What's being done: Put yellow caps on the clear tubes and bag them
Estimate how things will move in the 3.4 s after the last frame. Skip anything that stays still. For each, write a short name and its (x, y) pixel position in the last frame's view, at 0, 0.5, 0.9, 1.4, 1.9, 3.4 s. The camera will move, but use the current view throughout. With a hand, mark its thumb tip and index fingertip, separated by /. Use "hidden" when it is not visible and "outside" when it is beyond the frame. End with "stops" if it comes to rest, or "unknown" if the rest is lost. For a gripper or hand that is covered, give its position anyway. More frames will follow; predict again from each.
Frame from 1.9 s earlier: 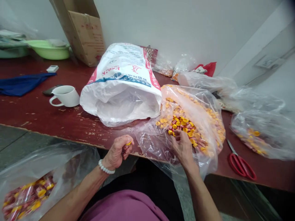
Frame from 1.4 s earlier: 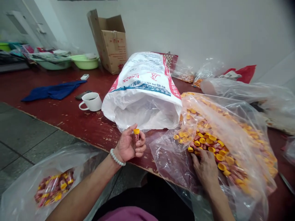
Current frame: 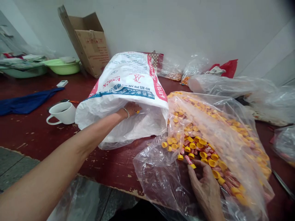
yellow-capped tube: (127, 116) (126, 117) (118, 162) (124, 179) (140, 153) outside
yellow-capped tube: (190, 163) (193, 162) (163, 165) outside outside outside
right hand: (194, 164)/(197, 161) (196, 164)/(198, 161) (174, 168)/(175, 155) (160, 176)/(155, 165) (166, 184)/(163, 172) outside

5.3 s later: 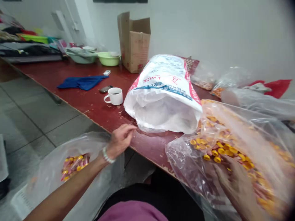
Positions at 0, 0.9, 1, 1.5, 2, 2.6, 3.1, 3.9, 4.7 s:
yellow-capped tube: hidden hidden hidden (188, 164) (167, 151) (161, 107) (159, 112) (154, 122) (173, 154)
yellow-capped tube: hidden hidden hidden hidden hidden hidden (211, 158) (218, 166) (183, 160)
left hand: (136, 131)/(141, 129) (159, 126)/(158, 124) (155, 128)/(155, 124) (186, 173)/(190, 168) (178, 145)/(176, 150) (168, 111)/(165, 111) (154, 99)/(152, 97) (155, 121)/(161, 122) (194, 170)/(192, 165)
right hand: (220, 165)/(223, 155) (214, 162)/(216, 159) (221, 163)/(220, 160) (196, 168)/(193, 158) (218, 164)/(221, 155) (216, 158)/(215, 153) (215, 158)/(216, 157) (226, 169)/(224, 163) (182, 175)/(193, 157)

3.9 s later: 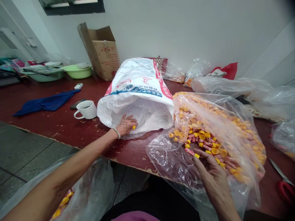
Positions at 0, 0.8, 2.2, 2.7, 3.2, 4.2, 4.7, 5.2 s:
yellow-capped tube: (134, 128) (146, 157) hidden hidden hidden hidden hidden hidden
yellow-capped tube: (193, 153) (157, 159) hidden hidden hidden hidden hidden hidden
yellow-capped tube: hidden hidden hidden hidden (166, 153) (155, 165) (157, 155) (123, 112)
left hand: (134, 126)/(141, 125) (166, 166)/(166, 162) (82, 163)/(87, 158) (134, 122)/(137, 121) (163, 169)/(165, 156) (163, 161)/(166, 162) (165, 152)/(167, 155) (127, 113)/(130, 112)
right hand: (198, 155)/(198, 149) (159, 174)/(164, 154) unknown

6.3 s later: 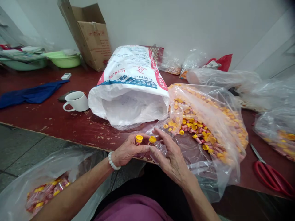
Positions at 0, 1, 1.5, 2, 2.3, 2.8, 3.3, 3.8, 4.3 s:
yellow-capped tube: (139, 141) (138, 150) (64, 171) hidden hidden hidden hidden hidden hidden
yellow-capped tube: (152, 141) (144, 151) (71, 166) hidden hidden hidden hidden hidden hidden
yellow-capped tube: hidden hidden hidden hidden hidden (187, 140) (158, 140) (149, 151) (127, 126)
left hand: (157, 147)/(159, 140) (154, 152)/(158, 151) (86, 159)/(88, 161) (76, 155)/(77, 155) (126, 110)/(132, 107) (141, 105)/(141, 102) (150, 145)/(149, 140) (156, 145)/(158, 150) (134, 118)/(137, 122)
right hand: (157, 148)/(159, 133) (142, 164)/(147, 147) unknown

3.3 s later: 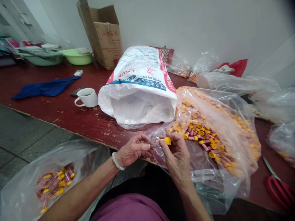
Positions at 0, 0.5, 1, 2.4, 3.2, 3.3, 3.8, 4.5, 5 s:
yellow-capped tube: (164, 141) (154, 151) (133, 124) (137, 130) (145, 140) (145, 137) (148, 140) (149, 141) (153, 144)
yellow-capped tube: hidden hidden hidden (164, 134) (152, 142) (151, 138) (153, 141) (154, 138) (160, 142)
left hand: (155, 145)/(154, 141) (162, 146)/(163, 152) (141, 117)/(142, 122) (155, 137)/(156, 129) (157, 150)/(162, 143) (158, 149)/(163, 143) (164, 151)/(165, 147) (170, 145)/(169, 138) (171, 151)/(169, 146)
right hand: (166, 141)/(170, 136) (150, 162)/(156, 140) (190, 138)/(192, 132) (171, 137)/(175, 132) (151, 158)/(156, 141) (159, 150)/(163, 133) (168, 153)/(165, 140) (188, 143)/(184, 137) (195, 137)/(196, 135)

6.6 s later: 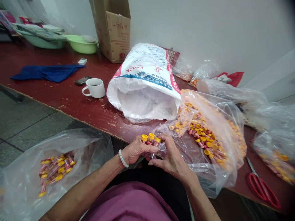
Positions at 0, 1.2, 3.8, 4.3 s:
yellow-capped tube: (144, 140) (151, 141) (173, 164) (72, 170)
yellow-capped tube: (150, 139) (157, 140) hidden hidden
yellow-capped tube: (155, 145) (171, 148) (191, 171) (129, 155)
left hand: (164, 150)/(161, 147) (169, 151)/(170, 144) (186, 169)/(190, 168) (90, 156)/(90, 155)
right hand: (155, 161)/(162, 138) (170, 153)/(180, 139) (174, 172)/(177, 163) (128, 164)/(129, 160)

